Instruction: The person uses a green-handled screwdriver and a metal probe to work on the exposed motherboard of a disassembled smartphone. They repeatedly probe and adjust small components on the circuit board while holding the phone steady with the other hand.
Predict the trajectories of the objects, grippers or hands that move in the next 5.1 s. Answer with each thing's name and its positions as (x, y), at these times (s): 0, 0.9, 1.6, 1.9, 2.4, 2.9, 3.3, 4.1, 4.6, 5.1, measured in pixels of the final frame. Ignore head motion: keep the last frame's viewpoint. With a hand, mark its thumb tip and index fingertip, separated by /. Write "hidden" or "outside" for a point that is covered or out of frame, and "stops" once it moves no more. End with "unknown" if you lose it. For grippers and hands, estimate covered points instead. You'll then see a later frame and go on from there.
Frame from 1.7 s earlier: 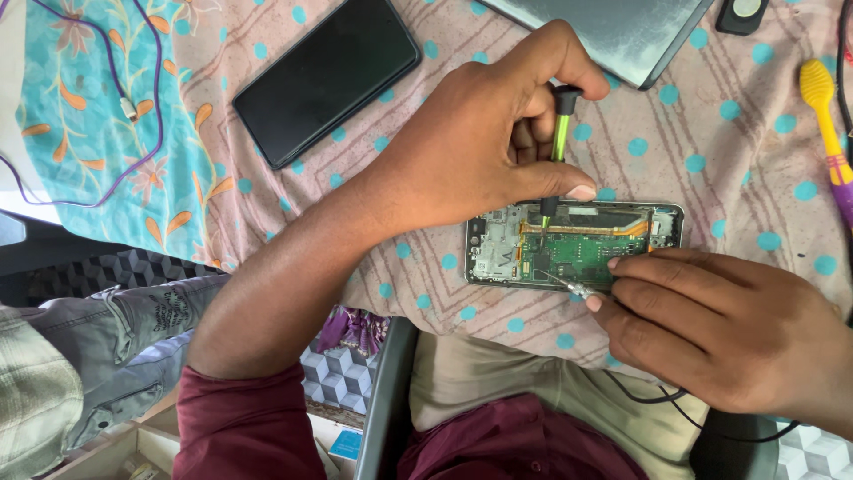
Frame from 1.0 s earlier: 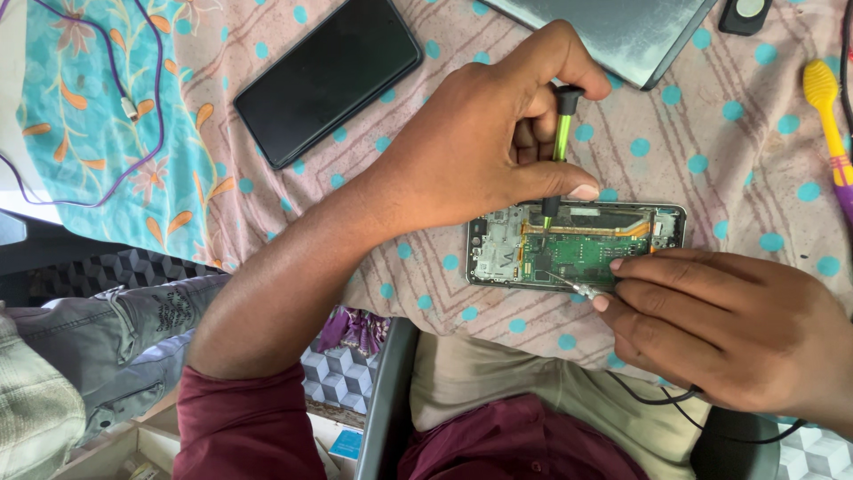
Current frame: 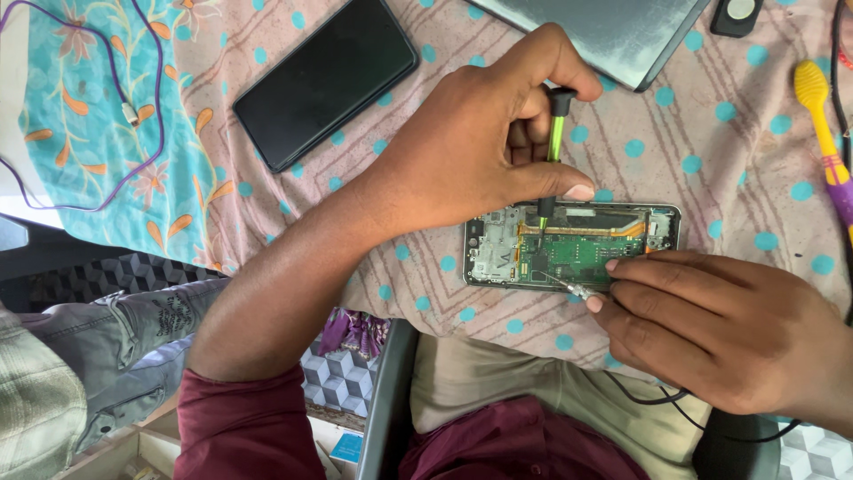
metal probe with black cable: (581, 292) (585, 293) (588, 293) (585, 292) (579, 291) (582, 292) (582, 292) (580, 291) (572, 287) (612, 299)
right hand: (613, 328)/(607, 309) (616, 312)/(613, 302) (628, 321)/(619, 305) (620, 326)/(612, 303) (628, 333)/(605, 303) (618, 336)/(613, 306) (615, 331)/(613, 303) (619, 341)/(612, 308) (623, 333)/(600, 302) (645, 335)/(626, 326)

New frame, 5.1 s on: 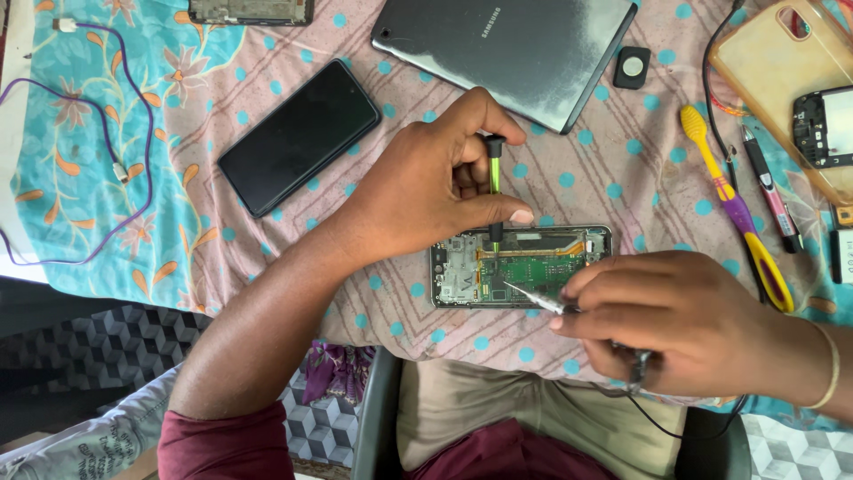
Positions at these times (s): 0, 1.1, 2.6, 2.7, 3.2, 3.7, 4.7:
metal probe with black cable: (556, 305) (531, 300) (544, 312) (542, 312) stops
right hand: (589, 336)/(568, 326) (579, 328)/(554, 307) (586, 340)/(567, 323) stops

